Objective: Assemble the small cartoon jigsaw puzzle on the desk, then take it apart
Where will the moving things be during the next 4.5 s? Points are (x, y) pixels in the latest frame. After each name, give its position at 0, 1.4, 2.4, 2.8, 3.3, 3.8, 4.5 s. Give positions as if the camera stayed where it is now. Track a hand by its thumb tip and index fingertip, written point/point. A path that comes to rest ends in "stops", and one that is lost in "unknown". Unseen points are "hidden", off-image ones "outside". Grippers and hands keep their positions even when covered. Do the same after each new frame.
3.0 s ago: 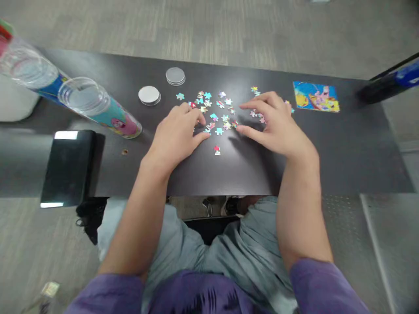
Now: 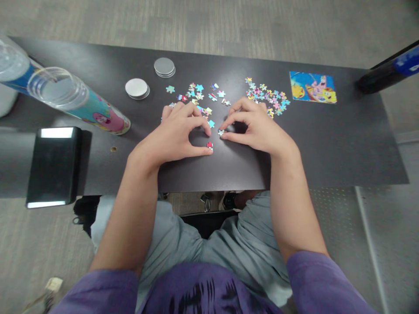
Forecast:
white and pale green puzzle piece: (221, 133) (214, 140) stops
left hand: (209, 151)/(207, 137) (162, 97)/(165, 90) (181, 108)/(181, 95) (181, 112)/(181, 98) (180, 109)/(187, 97) (182, 111)/(190, 98) (189, 131)/(187, 99)
right hand: (222, 136)/(219, 133) (210, 137)/(211, 140) (233, 113)/(227, 106) (232, 113)/(222, 91) (238, 114)/(229, 107) (229, 122)/(229, 123) (227, 117)/(219, 120)

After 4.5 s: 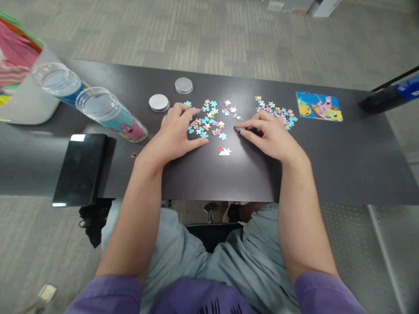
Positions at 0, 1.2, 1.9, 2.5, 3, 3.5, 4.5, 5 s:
blue and white puzzle piece: (227, 103) (227, 103) (227, 103) (227, 103) (227, 103) (243, 115) (225, 168) (223, 167)
left hand: (201, 141)/(201, 113) (208, 131)/(210, 115) (204, 125)/(205, 113) (187, 111)/(191, 102) (197, 118)/(203, 109) (198, 118)/(202, 105) (220, 154)/(214, 149) (218, 170)/(218, 161)
right hand: (238, 130)/(230, 132) (236, 132)/(234, 132) (239, 131)/(235, 128) (239, 130)/(236, 130) (233, 124)/(229, 121) (237, 126)/(235, 110) (233, 152)/(235, 148) (223, 150)/(228, 150)

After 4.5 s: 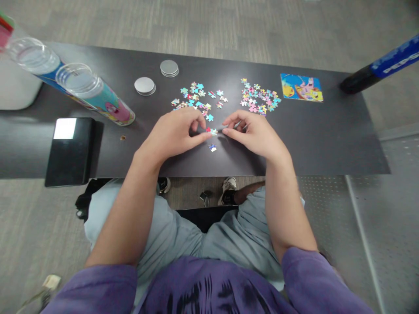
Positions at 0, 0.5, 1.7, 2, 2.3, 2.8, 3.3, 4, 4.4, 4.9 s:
red and white puzzle piece: (209, 131) (211, 132) (215, 137) (212, 137) (204, 137) (200, 136) stops
white and pale green puzzle piece: (214, 132) (215, 133) (220, 137) (217, 138) (209, 138) (205, 136) stops
blue and white puzzle piece: (213, 148) (211, 147) (209, 138) (207, 139) (199, 139) (195, 137) stops
white multicolored puzzle piece: (225, 99) (225, 99) (225, 99) (225, 99) (225, 99) (225, 99) (223, 99) (227, 107) (227, 116) (222, 124)
left hand: (208, 135)/(202, 131) (207, 151)/(207, 143) (209, 130)/(208, 132) (210, 135)/(210, 131) (202, 132)/(203, 130) (182, 103)/(183, 100) (182, 114)/(179, 99) (180, 116)/(181, 103) stops
right hand: (220, 132)/(222, 129) (211, 132)/(215, 132) (213, 133)/(222, 133) (216, 126)/(224, 129) (213, 127)/(223, 127) (222, 125)/(229, 121) (218, 121)/(219, 103) (224, 111)/(229, 109) (232, 112)/(226, 115) (220, 129)/(223, 125)

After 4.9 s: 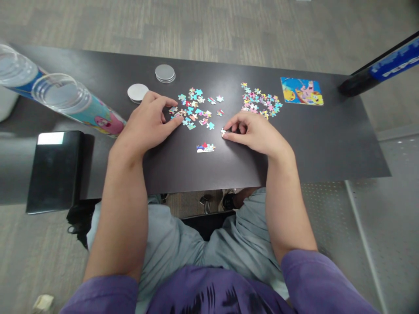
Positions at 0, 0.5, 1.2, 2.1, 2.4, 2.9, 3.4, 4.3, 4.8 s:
white multicolored puzzle piece: (223, 132) (216, 147) (214, 146) (213, 148) stops
pale pink puzzle piece: hidden hidden hidden hidden hidden hidden hidden (226, 123) (220, 131)
left hand: (181, 122)/(178, 111) (185, 120)/(178, 110) (201, 147)/(194, 135) (201, 150)/(194, 139) (198, 141)/(189, 137) (173, 124)/(171, 119) (178, 121)/(175, 114) stops
right hand: (221, 137)/(224, 132) (214, 151)/(220, 148) (211, 152)/(216, 149) (214, 150)/(219, 147) (224, 127)/(231, 127) (217, 120)/(218, 124) (202, 119)/(199, 106) (239, 125)/(238, 127) (220, 127)/(223, 131)

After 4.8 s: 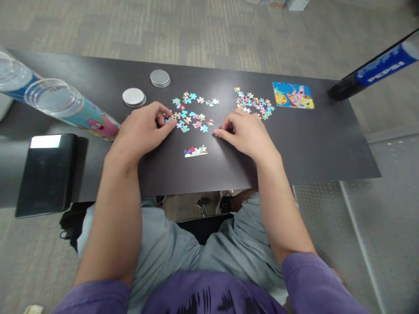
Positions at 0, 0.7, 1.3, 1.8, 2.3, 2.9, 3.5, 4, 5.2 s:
pale pink puzzle piece: (215, 133) (214, 144) (211, 149) (209, 150) (207, 151) stops
left hand: (174, 124)/(170, 119) (175, 123)/(171, 119) (173, 121)/(170, 117) (174, 121)/(170, 117) (174, 124)/(171, 119) (173, 125)/(175, 121) (162, 122)/(170, 117) (164, 125)/(167, 120) (171, 120)/(178, 114)
right hand: (214, 130)/(217, 134) (213, 147)/(213, 148) (211, 151)/(213, 150) (207, 153)/(211, 149) (205, 147)/(210, 146) (212, 123)/(212, 121) (214, 123)/(214, 124) (213, 125)/(207, 117) (205, 127)/(201, 107)

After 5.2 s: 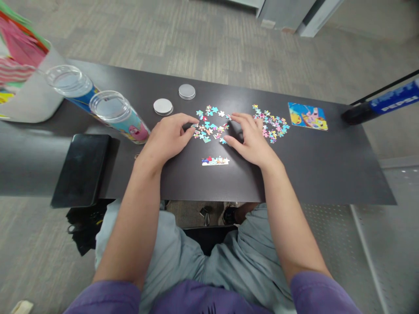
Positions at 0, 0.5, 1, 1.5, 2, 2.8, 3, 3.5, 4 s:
cream patterned puzzle piece: (209, 108) (211, 109) (205, 110) (237, 151) (230, 161) stops
left hand: (193, 130)/(199, 125) (192, 127)/(197, 121) (195, 128)/(199, 123) (203, 142)/(202, 133) (218, 159)/(214, 151) (219, 160)/(214, 152) (217, 162)/(213, 153) (192, 130)/(193, 127) (189, 135)/(191, 131)
right hand: (223, 139)/(221, 121) (208, 109)/(210, 107) (205, 112)/(206, 107) (231, 153)/(240, 149) (226, 162)/(231, 160) (231, 156)/(235, 156) (240, 146)/(245, 147) (237, 132)/(242, 134) (223, 135)/(218, 132)

